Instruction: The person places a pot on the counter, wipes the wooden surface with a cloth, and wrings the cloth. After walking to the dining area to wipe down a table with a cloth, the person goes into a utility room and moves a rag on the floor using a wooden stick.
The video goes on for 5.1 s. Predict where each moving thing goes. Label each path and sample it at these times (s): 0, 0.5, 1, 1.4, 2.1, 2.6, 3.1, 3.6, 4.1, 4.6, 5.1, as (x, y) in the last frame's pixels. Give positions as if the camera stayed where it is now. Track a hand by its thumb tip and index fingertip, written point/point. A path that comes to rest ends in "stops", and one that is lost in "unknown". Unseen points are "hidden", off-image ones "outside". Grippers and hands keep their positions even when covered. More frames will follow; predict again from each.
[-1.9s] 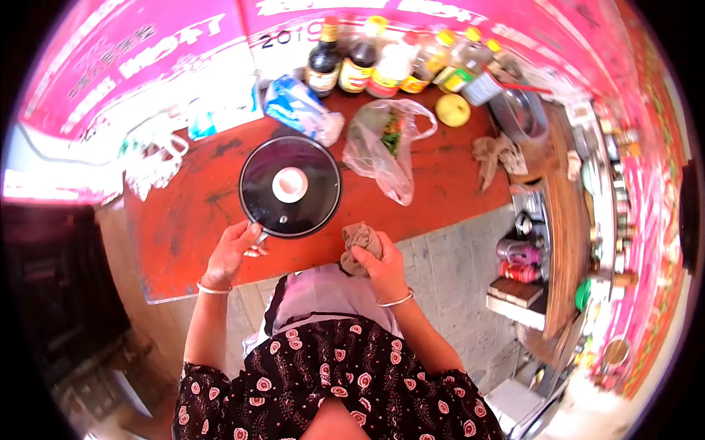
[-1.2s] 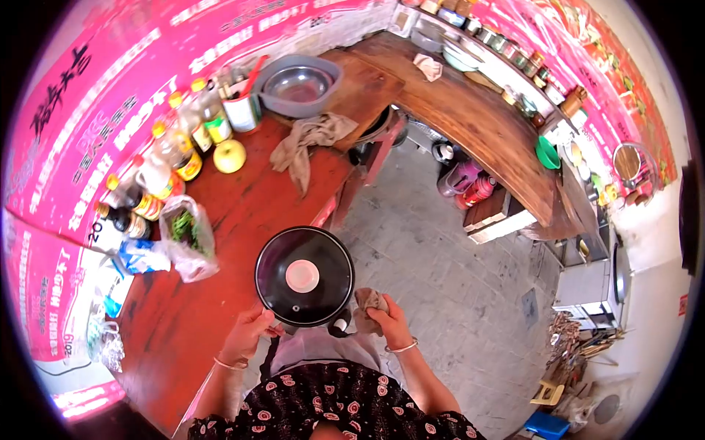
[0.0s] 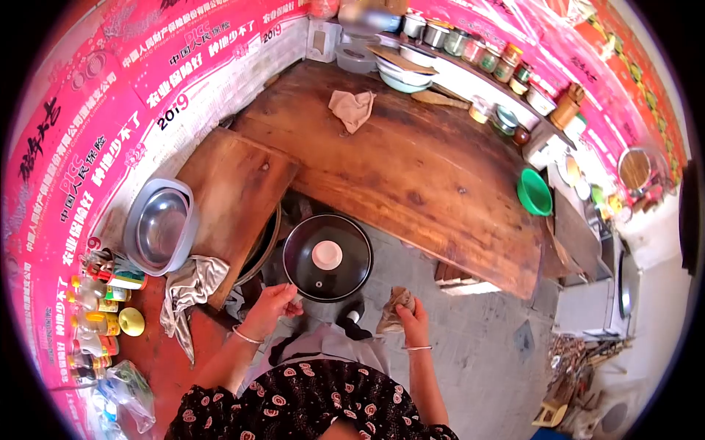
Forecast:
white pot with glass lid: (327, 257) (336, 156) (322, 83) (316, 60) (310, 52) stops
gray-brown cloth: (394, 309) (414, 197) (411, 188) (409, 181) (410, 183) (410, 180) (412, 184) (410, 180) (412, 180) (411, 183) (410, 187)
pale peach cloth: (351, 109) (351, 109) (351, 109) (351, 109) (351, 109) (359, 106) (332, 83) (268, 100) (302, 97) (244, 129) (274, 136)
left hand: (292, 287)/(298, 302) (317, 169)/(324, 183) (310, 83)/(314, 92) (308, 58)/(311, 65) (302, 50)/(305, 57) (348, 85)/(349, 78) (333, 75)/(333, 71) (278, 85)/(273, 88) (309, 93)/(304, 84) (259, 111)/(252, 114) (281, 116)/(274, 115)
right hand: (399, 306)/(401, 296) (414, 188)/(419, 182) (406, 180)/(417, 172) stops

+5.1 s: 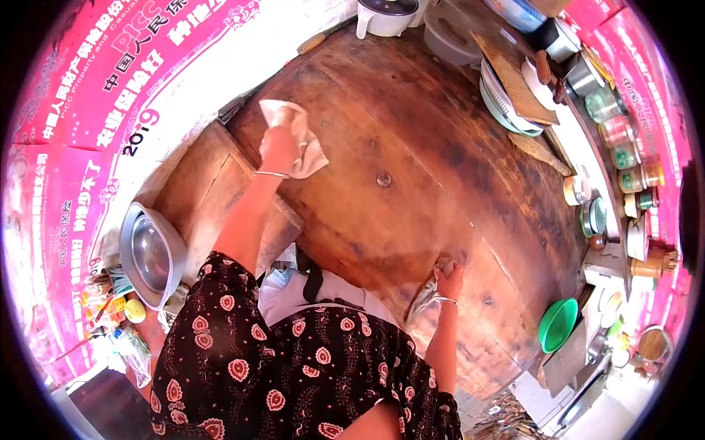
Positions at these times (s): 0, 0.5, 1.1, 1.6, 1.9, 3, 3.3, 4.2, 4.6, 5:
gray-brown cloth: (433, 282) (450, 294) (477, 313) (461, 340) (467, 339) (281, 353) (250, 357) (206, 347) (257, 331) (319, 355)
pale peach cloth: (295, 136) (377, 185) (368, 164) stops
left hand: (297, 134)/(289, 126) (375, 168)/(384, 165) (386, 235)/(388, 217) (452, 332)/(460, 329) (455, 334)/(467, 330) (274, 359)/(267, 347) (237, 354)/(228, 345) (203, 325)/(189, 310) (244, 314)/(239, 304) (303, 368)/(312, 353)
right hand: (438, 269)/(453, 264) (476, 303)/(469, 283) (475, 325)/(482, 316) (468, 353)/(474, 343) (469, 350)/(474, 342) (314, 369)/(314, 351) (275, 366)/(274, 353) (197, 370)/(194, 361) (307, 375)/(305, 369) (319, 357)/(341, 341)

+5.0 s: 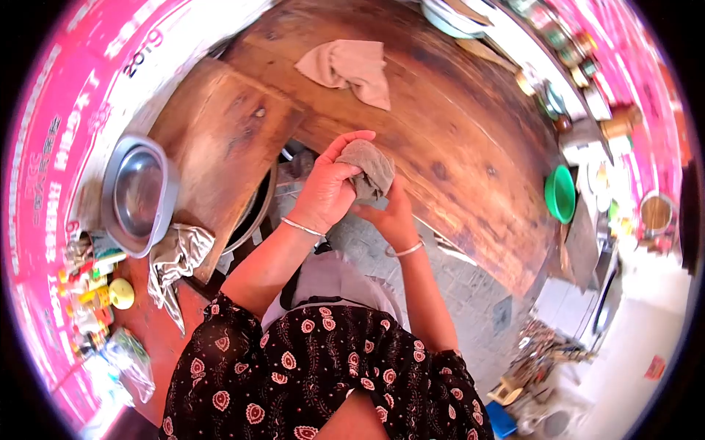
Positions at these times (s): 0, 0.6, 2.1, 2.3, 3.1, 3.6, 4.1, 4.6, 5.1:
gray-brown cloth: (367, 170) (451, 265) (448, 347) (458, 347) (477, 338) (472, 370) (485, 385) (489, 390) (487, 380)
left hand: (359, 168)/(365, 140) (425, 261)/(436, 257) (456, 357)/(458, 355) (444, 356)/(446, 351) (467, 340)/(472, 334) (460, 385)/(463, 379) (487, 380)/(494, 380) (494, 384)/(501, 383) (492, 372)/(499, 370)
right hand: (362, 200)/(382, 166) (474, 255)/(470, 241) (458, 352)/(479, 342) (463, 349)/(470, 352) (476, 351)/(491, 341) (472, 369)/(480, 370) (480, 379)/(487, 379) (482, 389)/(487, 386) (483, 381)/(486, 384)

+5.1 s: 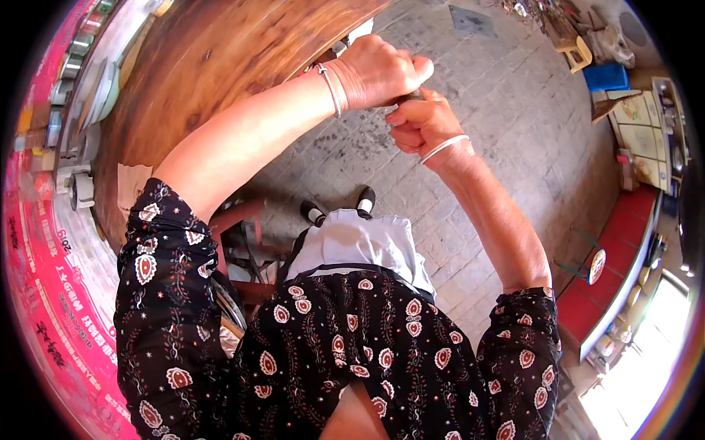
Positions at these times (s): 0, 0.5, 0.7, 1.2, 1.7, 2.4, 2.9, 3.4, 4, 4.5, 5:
gray-brown cloth: (410, 98) (377, 120) (371, 113) (324, 121) (305, 125) (243, 168) (201, 159) (323, 138) (297, 101) (300, 123) (270, 141)
left hand: (410, 82)/(404, 68) (361, 126)/(356, 106) (353, 122)/(346, 108) (263, 102)/(271, 100) (240, 118)/(258, 100) (172, 166)/(169, 158) (182, 169)/(175, 162) (288, 128)/(304, 117) (217, 90)/(228, 85) (199, 114)/(228, 110) (228, 148)/(240, 141)
right hand: (393, 112)/(410, 105) (380, 103)/(384, 117) (381, 112)/(375, 94) (342, 146)/(339, 126) (306, 155)/(311, 142) (208, 201)/(206, 192) (280, 216)/(276, 213) (329, 145)/(332, 115) (323, 87)/(321, 89) (311, 91)/(307, 71) (242, 141)/(243, 122)

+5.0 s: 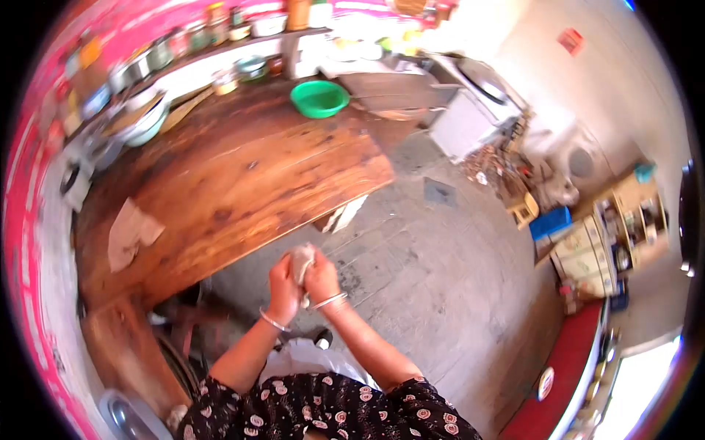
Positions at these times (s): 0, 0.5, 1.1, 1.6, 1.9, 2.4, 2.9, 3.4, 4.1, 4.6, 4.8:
gray-brown cloth: (302, 265) (273, 275) (121, 295) (137, 353) (137, 353) (137, 353) hidden hidden hidden hidden hidden
left hand: (301, 259)/(308, 258) (239, 300)/(237, 304) (65, 318)/(67, 315) (96, 383)/(101, 387) (106, 316)/(107, 316) (345, 371)/(341, 367) (389, 363)/(387, 358) (411, 347)/(407, 350) (447, 401)/(443, 403) (499, 427)/(498, 428) outside
right hand: (305, 258)/(306, 246) (248, 303)/(245, 290) (123, 283)/(131, 278) (195, 394)/(183, 391) (211, 349)/(209, 342) (352, 360)/(349, 355) (396, 371)/(390, 361) (434, 380)/(430, 369) (451, 429)/(442, 422) (485, 434)/(479, 433) (493, 437)/(492, 437)

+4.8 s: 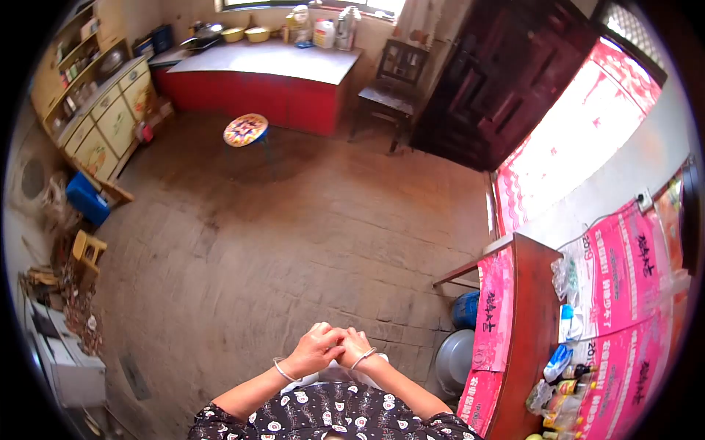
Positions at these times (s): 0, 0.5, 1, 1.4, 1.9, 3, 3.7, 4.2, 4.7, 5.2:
pink floral door curtain: (573, 137) (573, 137) (573, 137) (573, 137) (573, 137) (574, 154) (583, 139) (587, 146) (597, 169) (597, 173)
left hand: (342, 348)/(344, 339) (430, 274)/(426, 272) (474, 219)/(475, 217) (485, 177)/(484, 176) (511, 165)/(510, 165) (540, 139)/(540, 140) (573, 122)/(572, 119) (581, 125)/(578, 122) (584, 154)/(581, 155) (600, 203)/(598, 204)
right hand: (332, 351)/(332, 339) (390, 286)/(391, 272) (435, 224)/(436, 216) (452, 184)/(455, 182) (484, 174)/(486, 174) (570, 173)/(580, 184) (577, 157)/(579, 159) (583, 199)/(583, 202) (597, 229)/(595, 232) (608, 239)/(607, 241)

